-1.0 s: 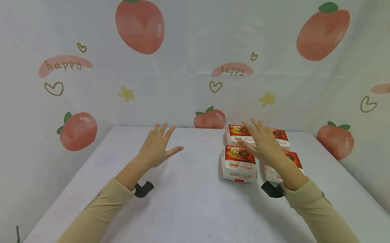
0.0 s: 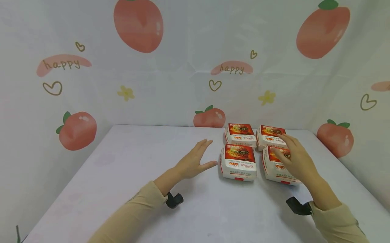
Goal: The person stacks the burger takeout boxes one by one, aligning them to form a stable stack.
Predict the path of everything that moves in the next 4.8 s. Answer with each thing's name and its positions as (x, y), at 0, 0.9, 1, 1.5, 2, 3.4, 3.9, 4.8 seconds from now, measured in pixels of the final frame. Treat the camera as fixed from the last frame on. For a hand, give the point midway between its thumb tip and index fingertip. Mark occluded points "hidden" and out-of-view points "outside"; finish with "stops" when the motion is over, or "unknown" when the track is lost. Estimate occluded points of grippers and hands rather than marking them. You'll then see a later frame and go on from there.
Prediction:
red and white burger box: (239, 162) (239, 162) (240, 162) (239, 162) (239, 163) (206, 160) (199, 160) (200, 162)
left hand: (213, 153) (232, 162) (234, 162) (234, 164) (233, 164) (199, 163) (191, 164) (189, 168)
right hand: (275, 143) (288, 153) (288, 154) (288, 155) stops

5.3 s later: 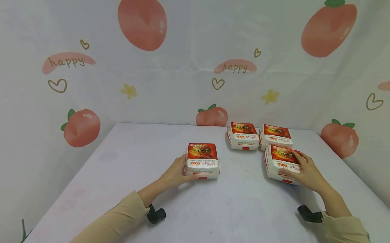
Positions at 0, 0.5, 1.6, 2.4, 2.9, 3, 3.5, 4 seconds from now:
red and white burger box: (284, 164) (283, 162) (266, 147) (247, 144) (236, 144) (233, 145) (222, 146) (215, 147)
right hand: (288, 161) (287, 159) (268, 145) (249, 143) (237, 142) (234, 143) (223, 144) (215, 146)

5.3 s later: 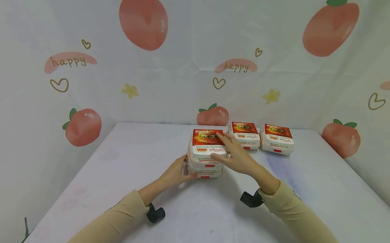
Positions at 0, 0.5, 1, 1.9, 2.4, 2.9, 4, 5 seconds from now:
left hand: (192, 166) (193, 167) (193, 166) (190, 165) (188, 156) stops
right hand: (212, 145) (211, 145) (210, 144) (211, 144) (226, 139) (251, 137) (289, 140) unknown

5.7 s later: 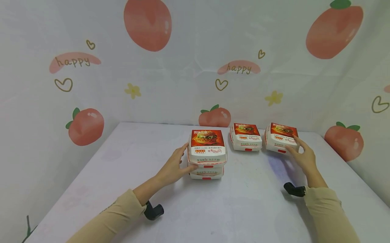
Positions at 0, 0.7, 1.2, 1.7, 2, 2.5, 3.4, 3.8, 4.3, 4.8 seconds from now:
red and white burger box: hidden (284, 131) (281, 125) (274, 122) (270, 121) (263, 120) (248, 121) (241, 123) (234, 126) (224, 129)

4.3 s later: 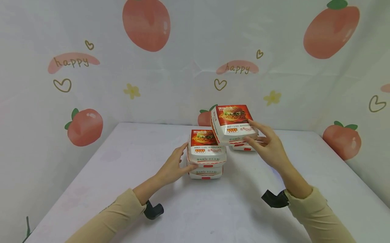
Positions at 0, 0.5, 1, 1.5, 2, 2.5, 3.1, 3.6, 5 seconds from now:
red and white burger box: (233, 125) (224, 128) (217, 130) (213, 131) (212, 132) stops
right hand: (246, 130) (237, 134) (229, 136) (224, 137) (222, 136) (221, 136) (220, 136) (220, 135) (248, 127)

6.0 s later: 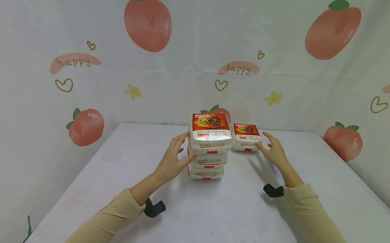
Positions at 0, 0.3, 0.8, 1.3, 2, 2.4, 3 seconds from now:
red and white burger box: (246, 137) (246, 137) (247, 137) (246, 137) (249, 134) (251, 130) (252, 124)
right hand: (260, 138) (257, 139) (255, 141) (253, 141) (257, 139) (259, 135) (261, 129)

